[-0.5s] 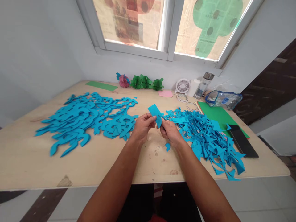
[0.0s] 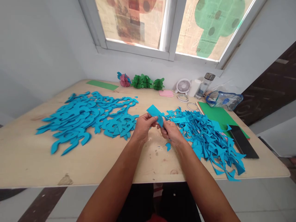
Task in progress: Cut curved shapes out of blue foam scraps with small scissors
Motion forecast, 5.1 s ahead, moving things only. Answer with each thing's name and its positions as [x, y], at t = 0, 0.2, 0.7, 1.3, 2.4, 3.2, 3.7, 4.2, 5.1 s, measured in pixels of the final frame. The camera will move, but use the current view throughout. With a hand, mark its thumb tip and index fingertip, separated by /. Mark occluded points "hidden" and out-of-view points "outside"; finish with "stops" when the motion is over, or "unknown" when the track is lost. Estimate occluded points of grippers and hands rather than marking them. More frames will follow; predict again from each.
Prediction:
blue foam piece: [156, 114] [156, 114] [155, 114] [156, 114] [156, 115] [156, 116] [156, 118] [157, 118] [156, 120]

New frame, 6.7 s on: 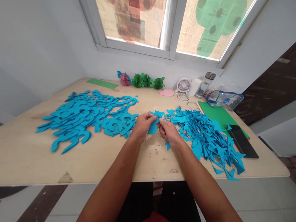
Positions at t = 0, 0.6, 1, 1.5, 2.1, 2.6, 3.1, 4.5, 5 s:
blue foam piece: [154, 123] [155, 125] [156, 127] [156, 127] [155, 128] [152, 129] [151, 130] [152, 126] [153, 127]

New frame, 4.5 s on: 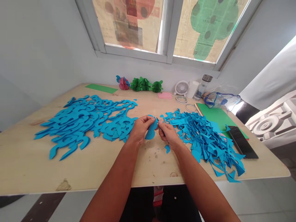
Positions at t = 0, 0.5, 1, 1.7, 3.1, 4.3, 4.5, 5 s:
blue foam piece: [151, 129] [152, 130] [152, 131] [149, 135] [148, 135] [148, 135] [148, 135] [153, 127]
left hand: [158, 120]/[155, 122] [159, 120]/[156, 122] [159, 121]/[156, 124] [158, 125]/[155, 129] [156, 126]/[154, 129] [156, 126]/[154, 129] [156, 126]/[154, 129] [157, 119]/[154, 121]
right hand: [158, 120]/[158, 130] [158, 121]/[161, 132] [158, 120]/[158, 130] [157, 123]/[158, 133] [158, 123]/[157, 134] [157, 124]/[157, 134] [158, 123]/[157, 134] [154, 129]/[155, 130]

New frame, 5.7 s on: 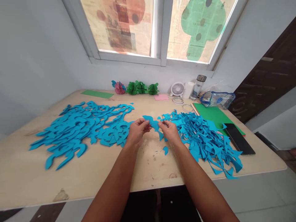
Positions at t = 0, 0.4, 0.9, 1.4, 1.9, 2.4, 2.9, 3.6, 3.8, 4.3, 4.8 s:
blue foam piece: [153, 123] [154, 121] [147, 119] [141, 117] [148, 118] stops
small scissors: [164, 124] [167, 122] [161, 128] [157, 128] stops
left hand: [151, 122]/[148, 123] [154, 124]/[152, 123] [149, 120]/[148, 121] [143, 117]/[142, 121] [150, 119]/[150, 122] stops
right hand: [158, 124]/[159, 126] [160, 123]/[163, 125] [160, 120]/[157, 127] [154, 123]/[153, 130] stops

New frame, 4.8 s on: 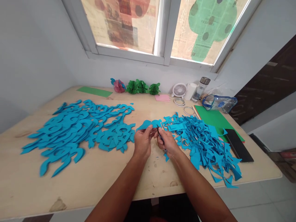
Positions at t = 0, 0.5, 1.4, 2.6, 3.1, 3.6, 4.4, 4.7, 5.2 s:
left hand: [154, 125]/[153, 129] [153, 125]/[152, 127] [152, 125]/[148, 128] [153, 126]/[150, 127] [151, 125]/[147, 129] stops
right hand: [159, 128]/[156, 137] [159, 128]/[155, 137] [158, 129]/[155, 139] [158, 129]/[155, 138] [156, 129]/[155, 140] [156, 129]/[155, 140] [155, 131]/[154, 142] [154, 132]/[154, 143] [153, 133]/[153, 144]

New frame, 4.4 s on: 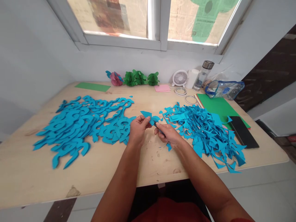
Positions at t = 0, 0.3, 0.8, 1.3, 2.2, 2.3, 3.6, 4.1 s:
small scissors: [159, 129] [158, 129] [157, 129] [157, 130] [157, 131] [157, 131] [162, 125] [167, 122]
right hand: [155, 122]/[155, 134] [155, 123]/[155, 134] [154, 124]/[155, 135] [153, 125]/[154, 136] [153, 126]/[155, 137] [153, 126]/[155, 137] [153, 125]/[154, 128] [160, 122]/[160, 125]

